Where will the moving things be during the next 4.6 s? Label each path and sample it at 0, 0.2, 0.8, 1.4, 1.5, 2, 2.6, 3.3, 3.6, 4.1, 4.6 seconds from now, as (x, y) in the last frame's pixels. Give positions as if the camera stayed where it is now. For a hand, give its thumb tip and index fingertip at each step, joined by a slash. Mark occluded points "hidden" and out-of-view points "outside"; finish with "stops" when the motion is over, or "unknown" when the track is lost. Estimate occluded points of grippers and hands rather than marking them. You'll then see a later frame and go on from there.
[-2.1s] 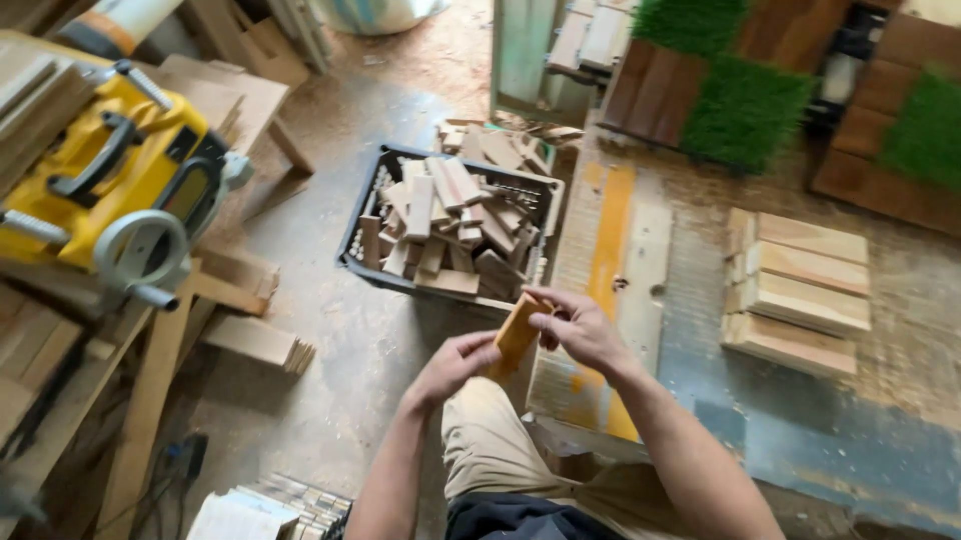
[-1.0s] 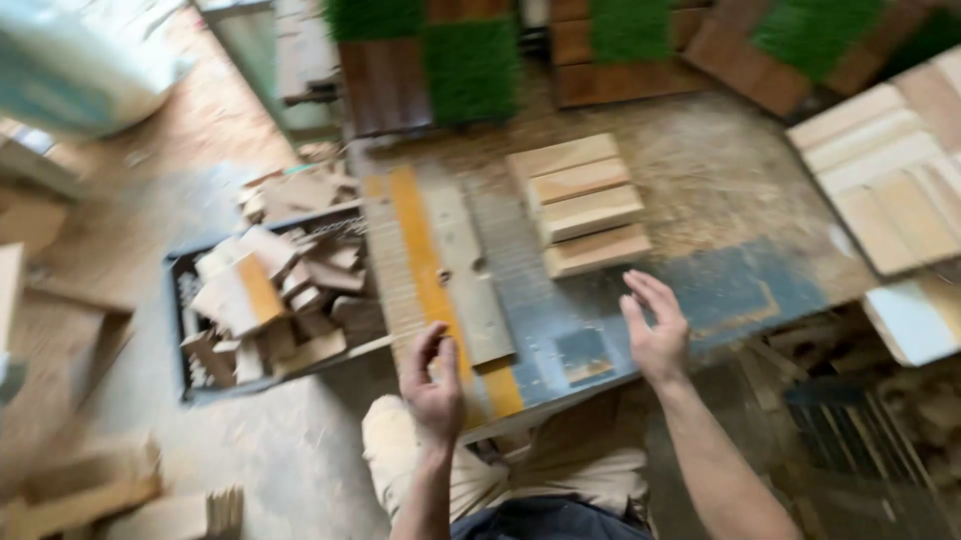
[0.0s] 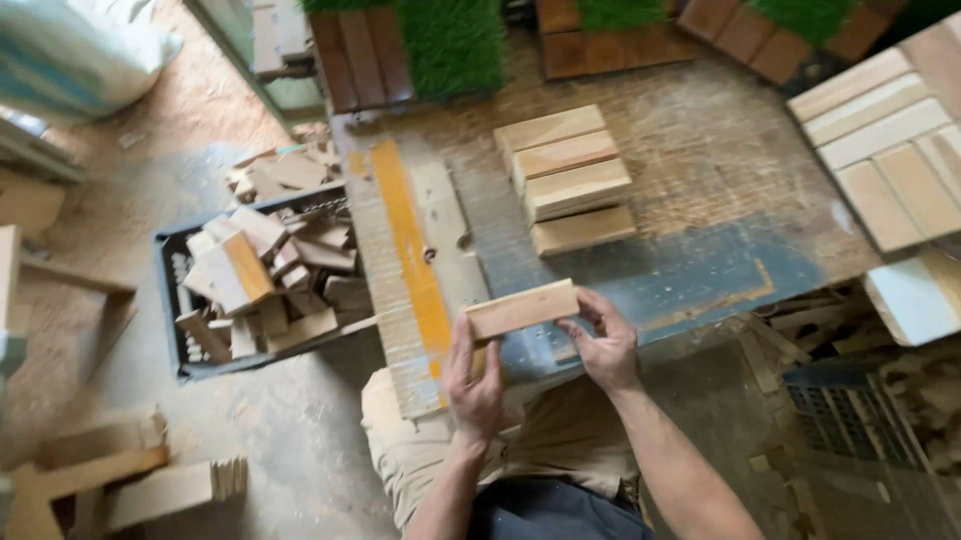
pale pinkish wooden slat: (521, 309) (431, 347) (394, 332) (392, 269) (393, 265) (390, 253) (385, 221) (374, 193) (380, 234) (387, 332) (380, 291)
left hand: (494, 344)/(464, 317) (398, 383)/(373, 364) (382, 332)/(332, 318) (398, 286)/(379, 262) (397, 282)/(377, 259) (395, 270)/(375, 248) (390, 237)/(373, 216) (379, 202)/(372, 188) (396, 257)/(374, 243) (384, 345)/(355, 361) (404, 304)/(386, 279)
right hand: (561, 322)/(576, 291) (476, 357)/(482, 327) (417, 341)/(418, 316) (407, 282)/(407, 258) (406, 277)/(407, 253) (404, 268)/(404, 243) (396, 232)/(396, 210) (395, 203)/(390, 178) (423, 251)/(417, 229) (413, 344)/(408, 322) (414, 303)/(406, 284)

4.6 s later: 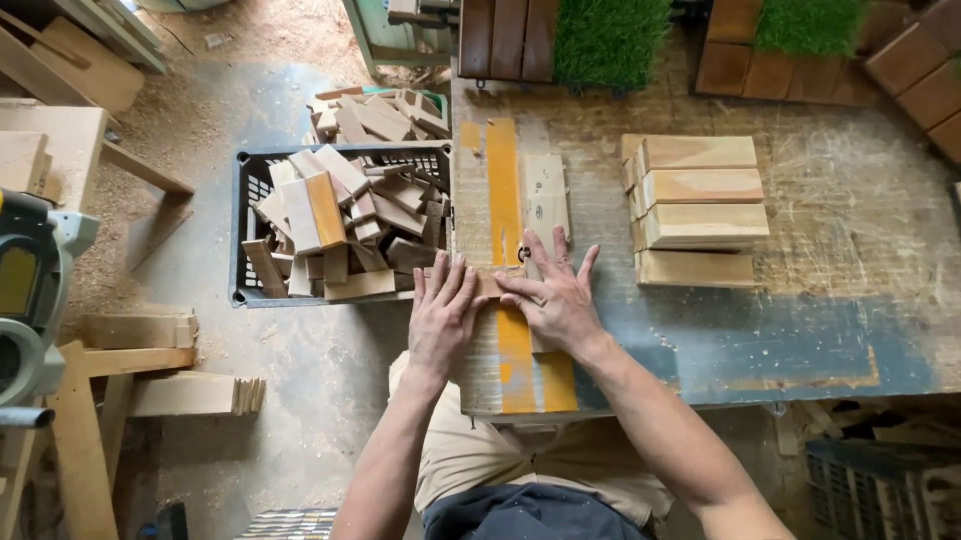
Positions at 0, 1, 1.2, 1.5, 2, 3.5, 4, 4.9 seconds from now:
pale pinkish wooden slat: (473, 282) (478, 213) (477, 199) (479, 178) (479, 172) (305, 221) (305, 213) (305, 213)
left hand: (490, 298)/(477, 268) (486, 225)/(473, 198) (485, 211)/(472, 183) (483, 192)/(472, 165) (482, 189)/(469, 163) (310, 240)/(299, 240) (418, 300)/(405, 284) (684, 314)/(658, 256)
right hand: (501, 300)/(497, 279) (496, 224)/(493, 207) (495, 210)/(492, 189) (497, 192)/(494, 168) (530, 152)/(528, 135) (425, 353)/(405, 338) (431, 348)/(415, 336) (719, 304)/(771, 266)

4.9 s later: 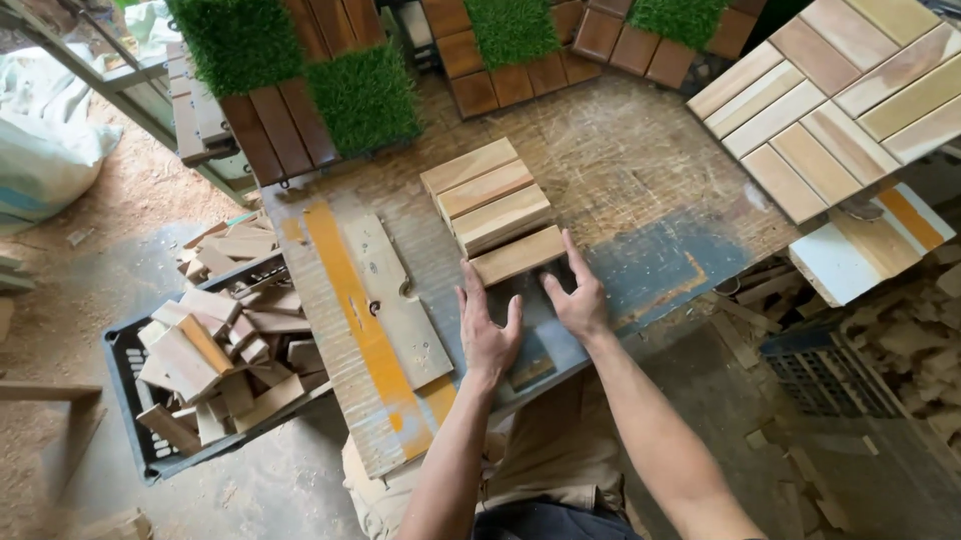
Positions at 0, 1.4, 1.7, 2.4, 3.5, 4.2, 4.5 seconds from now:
light tan wooden slat: (517, 256) (363, 365) (355, 331) (354, 325) (352, 316) (337, 276) (326, 249)
left hand: (517, 297)/(468, 261) (359, 381)/(342, 363) (345, 345)/(327, 329) (346, 341)/(326, 323) (345, 331)/(326, 315) (335, 287)/(319, 272) (324, 261)/(311, 247)
right hand: (543, 276)/(563, 229) (369, 378)/(365, 346) (354, 346)/(350, 315) (350, 339)/(345, 308) (351, 330)/(343, 300) (333, 287)/(327, 259) (323, 258)/(318, 233)

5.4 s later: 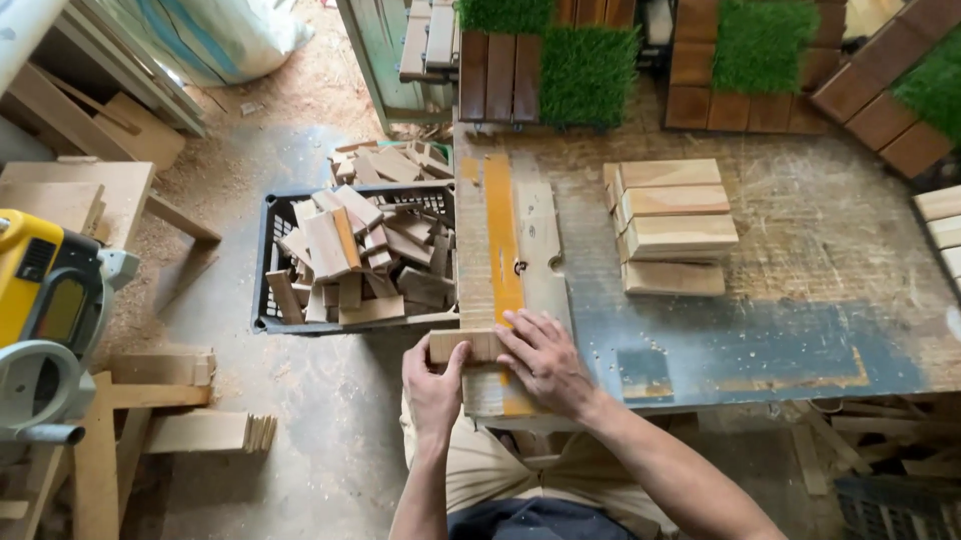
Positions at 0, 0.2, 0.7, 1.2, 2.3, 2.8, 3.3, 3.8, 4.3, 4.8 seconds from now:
light tan wooden slat: (471, 345) (472, 342) (478, 326) (479, 278) (479, 259) (478, 204) (484, 214) (442, 349) (380, 370) (290, 294)
left hand: (465, 346)/(434, 335) (469, 344)/(429, 314) (489, 340)/(474, 319) (485, 292)/(469, 271) (485, 273)/(469, 252) (482, 219)/(468, 200) (477, 234)/(469, 220) (382, 369)/(417, 348) (382, 403)/(369, 388) (297, 322)/(291, 325)
right hand: (495, 360)/(492, 327) (497, 358)/(494, 335) (499, 342)/(497, 323) (495, 289)/(494, 274) (496, 270)/(492, 255) (495, 211)/(490, 195) (517, 203)/(518, 187) (475, 311)/(466, 295) (439, 367)/(427, 353) (436, 373)/(421, 363)

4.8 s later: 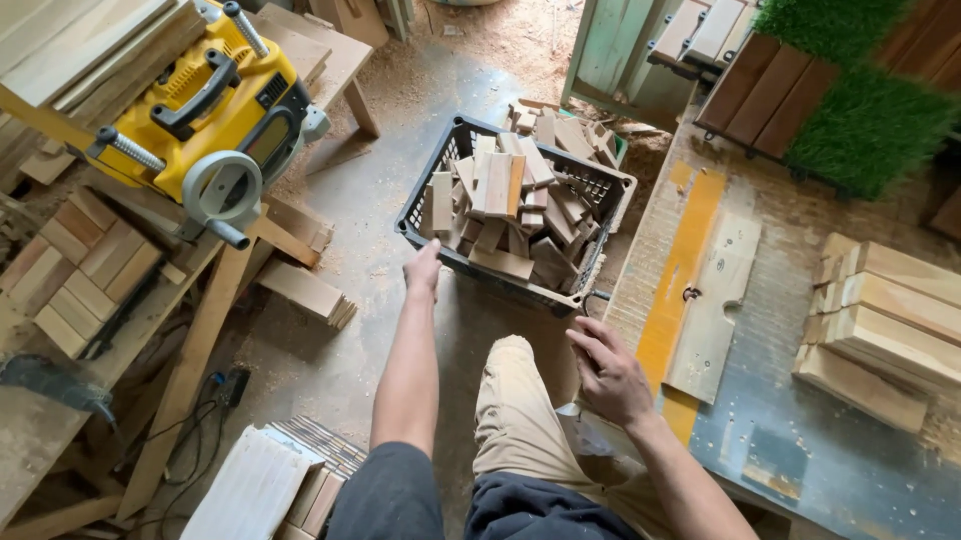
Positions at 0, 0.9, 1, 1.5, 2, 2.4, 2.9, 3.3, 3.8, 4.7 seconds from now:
brown-streaked wooden slat: (862, 390) (862, 390) (862, 390) (854, 401) (671, 384) (622, 346) (632, 338) (636, 310) (651, 274) (679, 221)
left hand: (443, 239)/(435, 240) (859, 435)/(835, 359) (877, 437)/(855, 358) (836, 436)/(840, 388) (636, 396)/(640, 373) (597, 319)/(585, 301) (632, 351)/(626, 323) (653, 326)/(641, 293) (663, 291)/(651, 257) (672, 234)/(674, 208)
right hand: (574, 349)/(565, 333) (892, 441)/outside (880, 432)/outside (890, 452)/(944, 442) (719, 427)/(740, 410) (661, 364)/(674, 345) (657, 362)/(671, 340) (665, 334)/(676, 312) (673, 297)/(688, 276) (702, 235)/(710, 220)

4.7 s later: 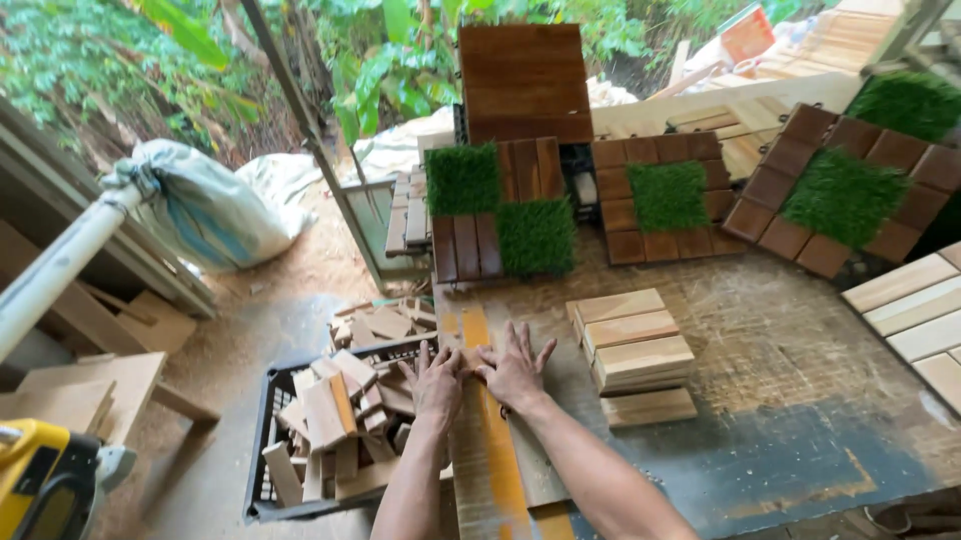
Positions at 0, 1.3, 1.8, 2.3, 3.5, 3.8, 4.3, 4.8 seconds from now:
brown-streaked wooden slat: (468, 359) (475, 489) (471, 437) (464, 405) (456, 516) outside (273, 484) (305, 473)
left hand: (468, 372)/(459, 351) (487, 513)/(471, 483) (484, 456)/(468, 436) (478, 423)/(463, 405) (437, 506)/outside outside (276, 511)/(282, 533) (458, 530)/(447, 514)
right hand: (476, 367)/(477, 351) (501, 508)/(494, 476) (492, 455)/(491, 430) (486, 422)/(485, 400) (497, 501)/(492, 450) outside/(439, 515) (458, 539)/(441, 515) (671, 458)/(670, 436)

